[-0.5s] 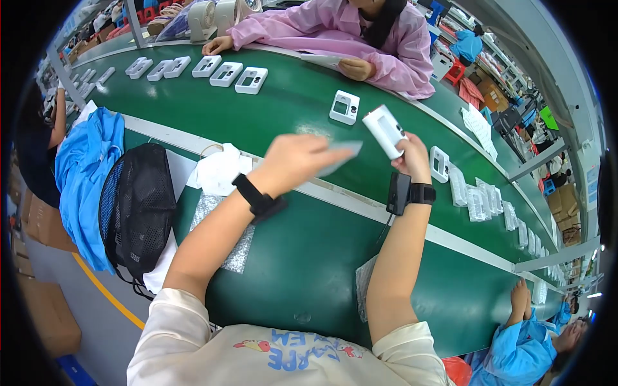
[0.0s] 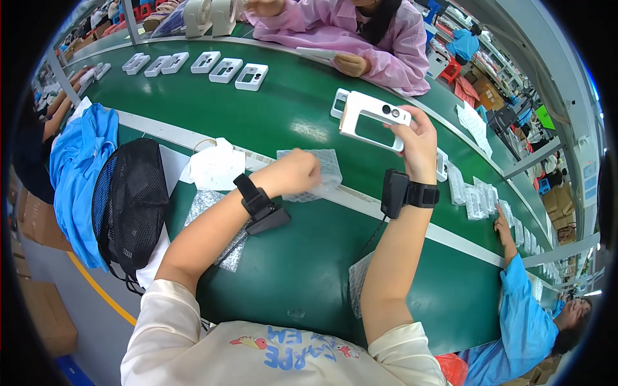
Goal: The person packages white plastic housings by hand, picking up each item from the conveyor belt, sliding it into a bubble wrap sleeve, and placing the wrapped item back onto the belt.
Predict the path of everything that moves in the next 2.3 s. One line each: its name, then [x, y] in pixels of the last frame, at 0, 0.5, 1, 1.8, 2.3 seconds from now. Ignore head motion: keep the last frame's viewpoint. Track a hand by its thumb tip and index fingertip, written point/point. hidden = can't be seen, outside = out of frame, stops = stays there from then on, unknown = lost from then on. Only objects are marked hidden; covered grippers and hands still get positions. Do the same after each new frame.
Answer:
white plastic housing: [376, 122] [327, 137] [319, 143] [302, 133] [320, 120]
clear bubble wrap sleeve: [312, 174] [299, 157] [289, 142] [296, 126] [315, 111]
left hand: [314, 178]/[316, 169] [304, 125]/[315, 133] [292, 125]/[298, 132] [302, 119]/[294, 129] [324, 140]/[314, 147]
right hand: [393, 125]/[396, 108] [351, 133]/[347, 115] [345, 135]/[341, 120] [309, 139]/[317, 118] [337, 127]/[342, 120]

